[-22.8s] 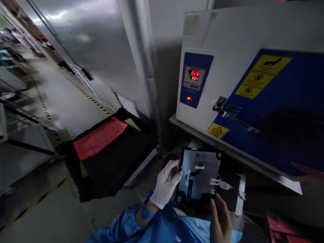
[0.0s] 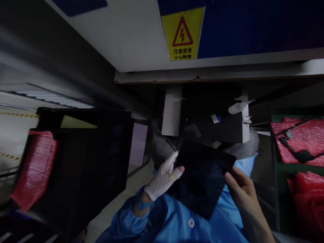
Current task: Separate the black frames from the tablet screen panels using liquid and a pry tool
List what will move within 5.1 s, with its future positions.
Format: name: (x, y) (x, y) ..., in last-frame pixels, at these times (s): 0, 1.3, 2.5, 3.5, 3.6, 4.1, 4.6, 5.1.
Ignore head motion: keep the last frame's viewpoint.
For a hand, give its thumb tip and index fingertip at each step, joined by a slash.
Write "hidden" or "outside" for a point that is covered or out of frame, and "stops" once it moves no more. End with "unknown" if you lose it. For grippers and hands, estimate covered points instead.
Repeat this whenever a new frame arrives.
black-framed tablet screen panel: (200, 177) (181, 155) (216, 134) (216, 132) stops
thin flat metal pry tool: (192, 130) (213, 122) (261, 131) (257, 128) (256, 129) stops
right hand: (222, 172)/(215, 166) (213, 118)/(215, 122) (260, 131)/(250, 139) (252, 130)/(250, 138) (251, 131)/(250, 138) (248, 135)/(245, 140) stops

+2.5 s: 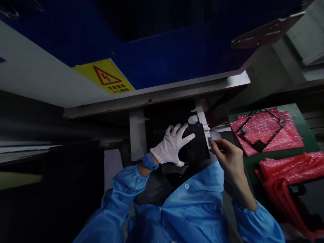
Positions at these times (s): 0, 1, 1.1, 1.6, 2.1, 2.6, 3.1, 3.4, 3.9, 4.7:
small translucent squeeze bottle: (193, 119) (193, 119) (193, 119) (193, 119) (193, 119) (193, 119) (193, 118) (193, 129) (188, 143) (187, 144)
left hand: (183, 163)/(193, 134) (191, 161)/(195, 133) (192, 160)/(194, 133) (191, 157)/(195, 133) (192, 156)/(195, 133) (190, 144)/(188, 125) (192, 120)/(192, 115) (194, 132)/(192, 127) (188, 146)/(190, 139) (188, 146)/(188, 139)

